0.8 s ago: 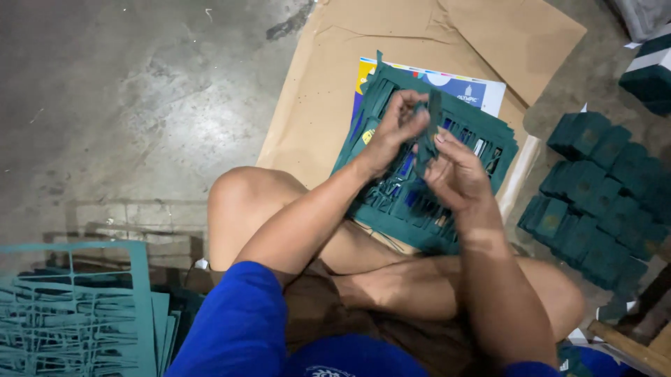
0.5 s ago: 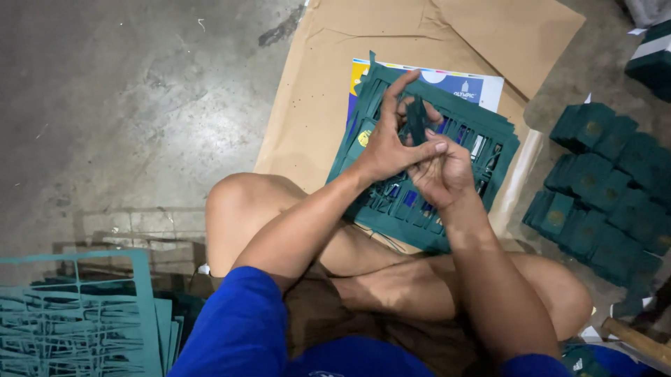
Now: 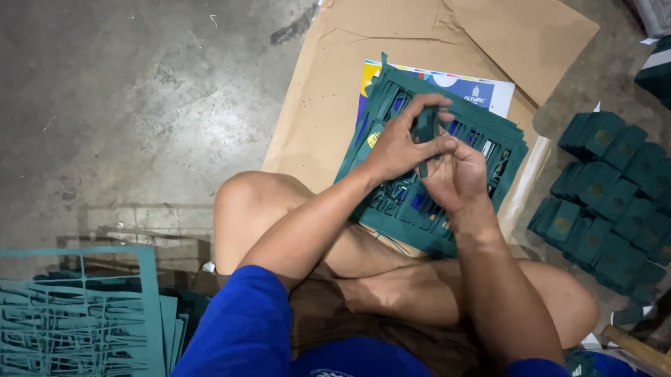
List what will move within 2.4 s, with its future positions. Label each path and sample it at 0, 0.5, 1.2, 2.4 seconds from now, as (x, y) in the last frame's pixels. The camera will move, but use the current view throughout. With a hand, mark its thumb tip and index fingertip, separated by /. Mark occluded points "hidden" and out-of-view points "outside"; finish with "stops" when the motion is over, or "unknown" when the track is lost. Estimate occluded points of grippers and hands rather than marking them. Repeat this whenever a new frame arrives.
small stack of green tags with gold logo: (424, 131) (416, 135) (431, 149) (440, 144)
left hand: (451, 141)/(440, 97) (438, 128)/(433, 104) (454, 160)/(443, 119) (363, 81)/(363, 77)
right hand: (445, 138)/(438, 119) (436, 144)/(428, 124) (445, 151)/(442, 133) (443, 145)/(443, 137)

